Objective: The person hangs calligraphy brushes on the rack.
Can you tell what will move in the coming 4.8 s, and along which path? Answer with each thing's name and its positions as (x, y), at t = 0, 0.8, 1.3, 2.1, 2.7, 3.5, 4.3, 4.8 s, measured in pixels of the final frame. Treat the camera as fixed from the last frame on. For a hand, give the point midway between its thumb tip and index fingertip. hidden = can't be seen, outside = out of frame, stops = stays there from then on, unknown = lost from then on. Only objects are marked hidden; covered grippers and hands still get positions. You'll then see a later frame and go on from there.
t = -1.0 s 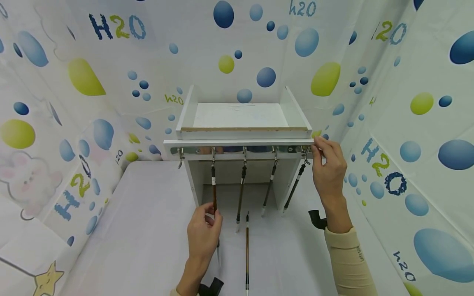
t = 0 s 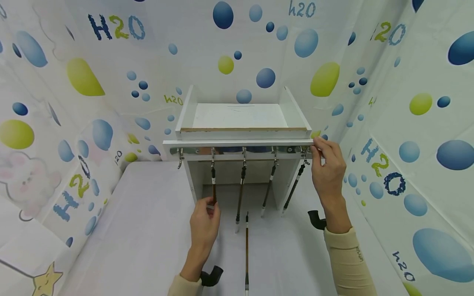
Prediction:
left hand: (210, 202) (211, 199) (216, 202) (240, 227) (242, 236) (241, 238) (243, 237) (244, 233)

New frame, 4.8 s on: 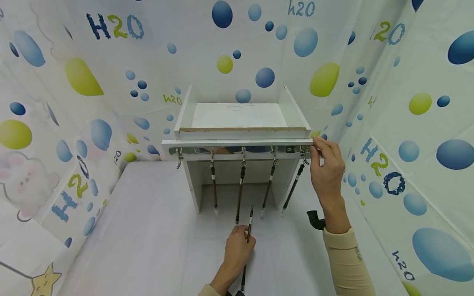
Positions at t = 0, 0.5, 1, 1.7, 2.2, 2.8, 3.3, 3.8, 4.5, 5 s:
brown calligraphy brush: (247, 252) (246, 247) (246, 243) (240, 239) (233, 232) (214, 222) (197, 212) (192, 213) (190, 213) (189, 215)
left hand: (244, 233) (245, 229) (245, 224) (240, 218) (231, 213) (207, 203) (188, 198) (182, 199) stops

